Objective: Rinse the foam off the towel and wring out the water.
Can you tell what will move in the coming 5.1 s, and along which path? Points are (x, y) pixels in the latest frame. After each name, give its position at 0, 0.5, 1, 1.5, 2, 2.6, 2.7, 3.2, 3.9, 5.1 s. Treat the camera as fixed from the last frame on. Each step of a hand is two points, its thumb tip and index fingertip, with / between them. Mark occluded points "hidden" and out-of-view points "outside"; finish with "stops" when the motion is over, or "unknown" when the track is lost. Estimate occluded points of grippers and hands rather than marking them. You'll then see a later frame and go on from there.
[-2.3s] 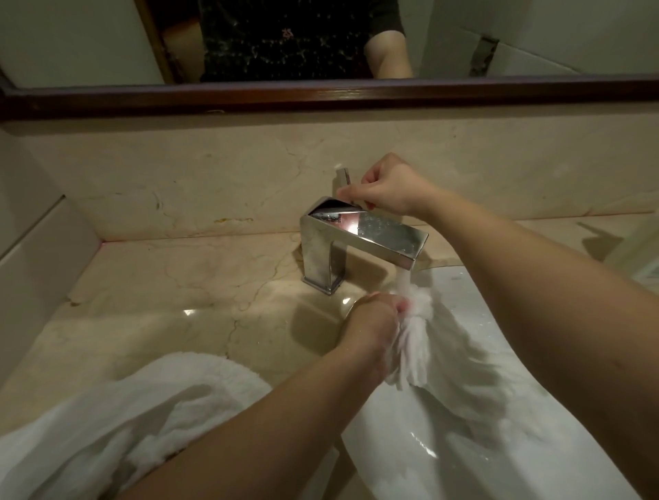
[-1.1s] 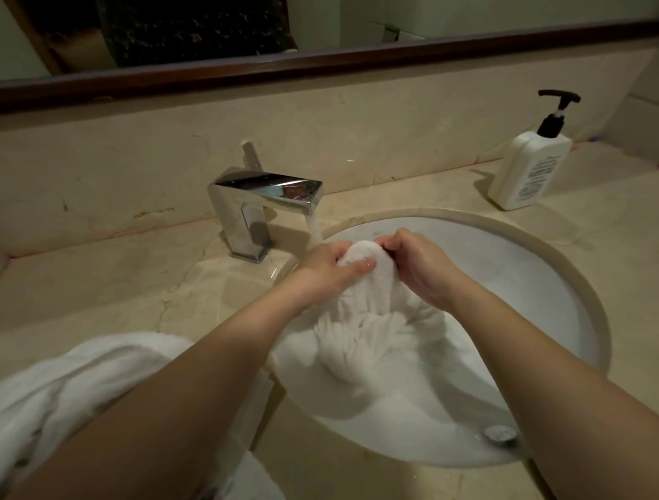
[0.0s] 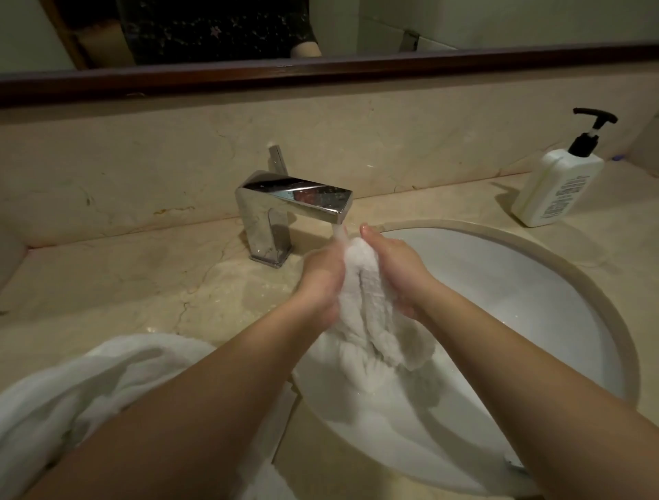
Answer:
small wet white towel: (371, 309) (390, 319) (412, 341) (410, 303) (388, 303) (376, 302) (365, 303) (371, 310) (404, 324) (409, 324)
left hand: (352, 220)/(364, 250) (378, 264)/(373, 270) (424, 320)/(408, 318) (408, 221)/(398, 235) (381, 219)/(386, 257) (356, 220)/(363, 259) (336, 223)/(352, 258) (346, 241)/(351, 256) (386, 290)/(378, 300) (396, 255)/(403, 281)
right hand: (362, 223)/(344, 247) (405, 244)/(405, 270) (420, 317)/(416, 301) (416, 239)/(399, 253) (387, 238)/(373, 267) (386, 229)/(407, 266) (368, 226)/(385, 268) (371, 237)/(370, 274) (421, 290)/(422, 299) (411, 262)/(408, 288)

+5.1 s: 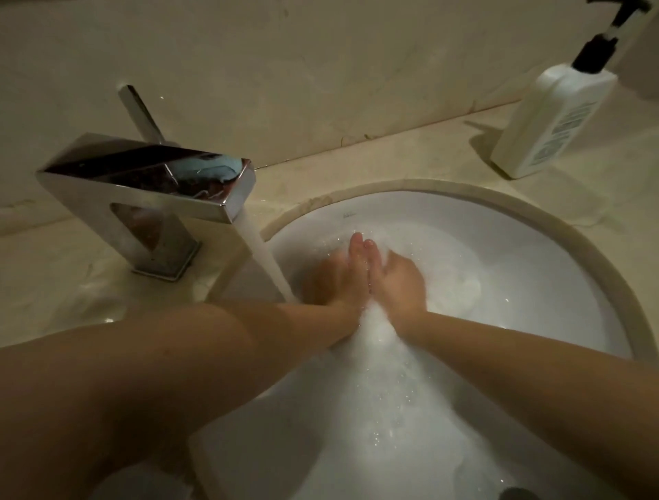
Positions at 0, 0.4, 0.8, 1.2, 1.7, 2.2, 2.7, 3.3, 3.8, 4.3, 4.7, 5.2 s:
small wet white towel: (374, 314) (373, 304) (372, 299) (375, 278) (383, 298) (385, 286) (378, 288) (338, 280) (326, 317) (310, 319) (315, 311) (318, 318)
left hand: (351, 231)/(363, 260) (353, 233)/(357, 263) (350, 201)/(354, 237) (341, 207)/(355, 223) (383, 247)/(387, 240) (367, 218)/(377, 251) (376, 222)/(377, 243) (320, 211)/(320, 260) (296, 296)/(312, 296) (299, 240)/(286, 263) (291, 250)/(298, 231) (325, 280)/(310, 280)
right hand: (371, 238)/(371, 268) (363, 233)/(362, 270) (376, 245)/(380, 266) (409, 248)/(408, 261) (388, 239)/(381, 231) (387, 222)/(375, 245) (388, 230)/(384, 254) (381, 218)/(357, 254) (315, 257)/(320, 275) (316, 257)/(304, 269) (313, 254)/(320, 251) (311, 258)/(315, 248)

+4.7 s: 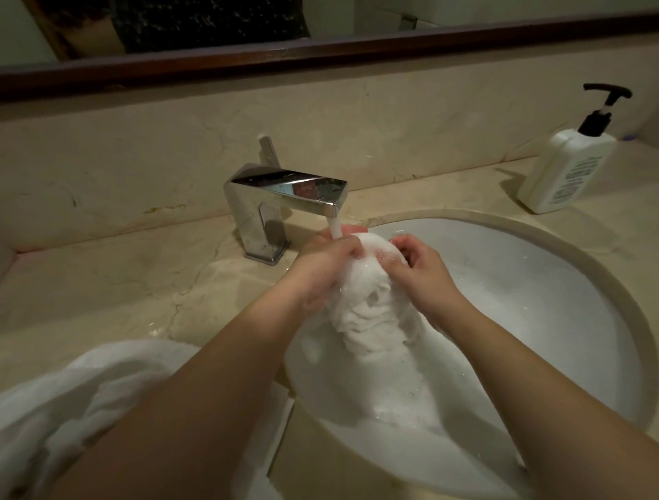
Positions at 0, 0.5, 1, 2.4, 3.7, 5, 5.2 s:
small wet white towel: (371, 297) (373, 301) (375, 292) (372, 296) (384, 293) (370, 293) (370, 292)
left hand: (358, 250)/(362, 238) (383, 270)/(366, 277) (378, 244)/(369, 246) (364, 228)/(359, 241) (376, 242)/(364, 278) (342, 222)/(355, 242) (361, 221)/(350, 237)
right hand: (374, 253)/(377, 253) (373, 254)/(375, 249) (378, 256)/(365, 266) (373, 260)/(361, 278) (391, 239)/(383, 236) (383, 256)/(386, 275) (386, 233)/(369, 245)

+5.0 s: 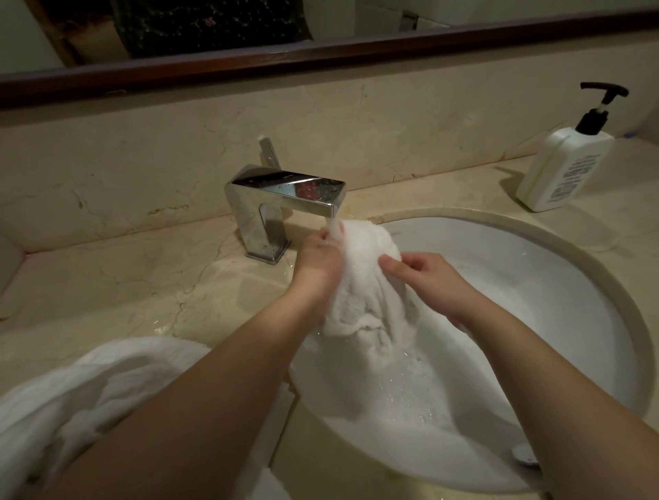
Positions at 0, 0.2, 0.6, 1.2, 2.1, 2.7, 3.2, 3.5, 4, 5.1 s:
small wet white towel: (369, 291) (369, 290) (372, 297) (364, 295) (364, 291) (363, 299) (355, 294) (356, 291) (365, 289) (381, 289)
left hand: (341, 221)/(354, 241) (359, 220)/(349, 236) (376, 252)/(366, 262) (343, 235)/(352, 250) (334, 214)/(355, 251) (332, 239)/(349, 261) (311, 226)/(339, 265) (313, 244)/(329, 268) (341, 219)/(347, 267) (362, 233)/(357, 246)
right hand: (381, 254)/(385, 273) (384, 232)/(367, 244) (385, 241)/(375, 247) (373, 251)/(364, 253) (368, 234)/(360, 258) (365, 238)/(368, 265) (353, 232)/(349, 253) (341, 235)/(351, 253) (350, 201)/(357, 242) (387, 230)/(367, 245)

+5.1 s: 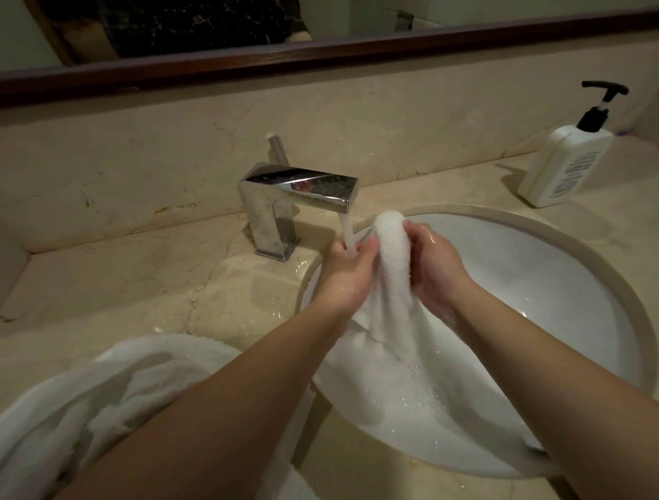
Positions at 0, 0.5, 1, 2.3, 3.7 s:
small wet white towel: (391, 283) (394, 296) (378, 295) (376, 300) (367, 292)
left hand: (373, 229)/(365, 242) (385, 230)/(384, 272) (362, 206)/(363, 247) (384, 214)/(362, 235) (349, 235)/(335, 236)
right hand: (397, 225)/(377, 241) (378, 228)/(379, 246) (385, 231)/(379, 252) (387, 233)/(388, 259) (375, 219)/(356, 250)

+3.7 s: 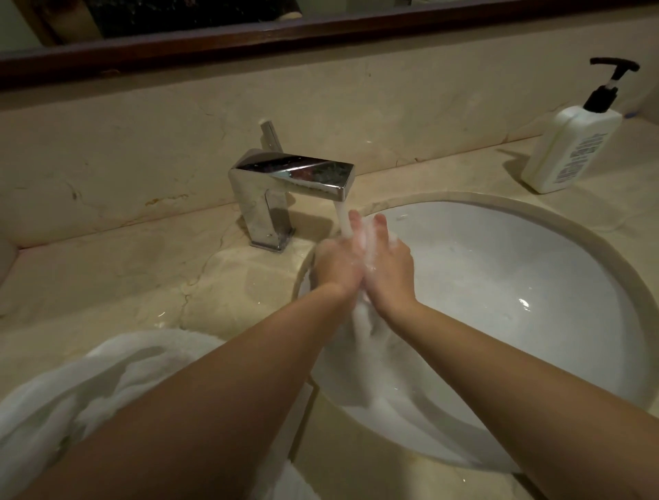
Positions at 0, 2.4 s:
small wet white towel: (366, 283) (401, 291)
left hand: (346, 225)/(332, 227) (388, 241)/(386, 260)
right hand: (373, 208)/(354, 240) (408, 239)/(410, 259)

